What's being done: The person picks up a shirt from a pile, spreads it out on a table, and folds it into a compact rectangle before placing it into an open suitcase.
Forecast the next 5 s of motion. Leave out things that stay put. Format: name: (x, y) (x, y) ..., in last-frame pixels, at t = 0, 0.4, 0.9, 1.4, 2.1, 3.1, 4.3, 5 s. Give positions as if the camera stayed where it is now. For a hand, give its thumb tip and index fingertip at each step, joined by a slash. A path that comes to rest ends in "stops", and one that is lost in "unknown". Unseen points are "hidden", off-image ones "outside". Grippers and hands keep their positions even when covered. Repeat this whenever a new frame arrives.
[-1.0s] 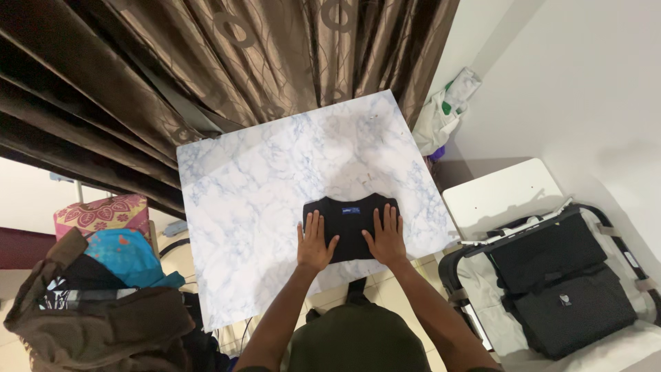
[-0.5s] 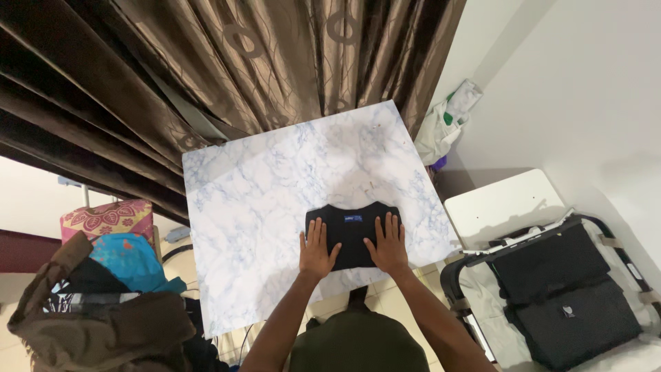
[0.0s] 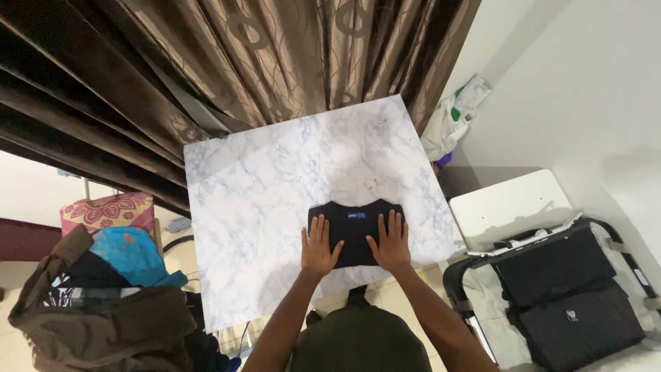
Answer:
folded black shirt with blue neck label: (355, 235) (348, 227) (346, 222) (348, 223) (336, 220) stops
left hand: (342, 242)/(324, 220) (335, 238)/(316, 216) (311, 223)/(296, 217) (304, 227)/(301, 231) (297, 218)/(290, 227) (295, 203)/(285, 208) (321, 207)/(307, 195) (307, 215)/(283, 210)
right hand: (369, 237)/(382, 215) (362, 228)/(374, 204) (377, 210)/(389, 194) (387, 211)/(396, 215) (375, 198)/(377, 208) (382, 185)/(386, 184) (358, 198)/(371, 175) (364, 207)/(383, 184)

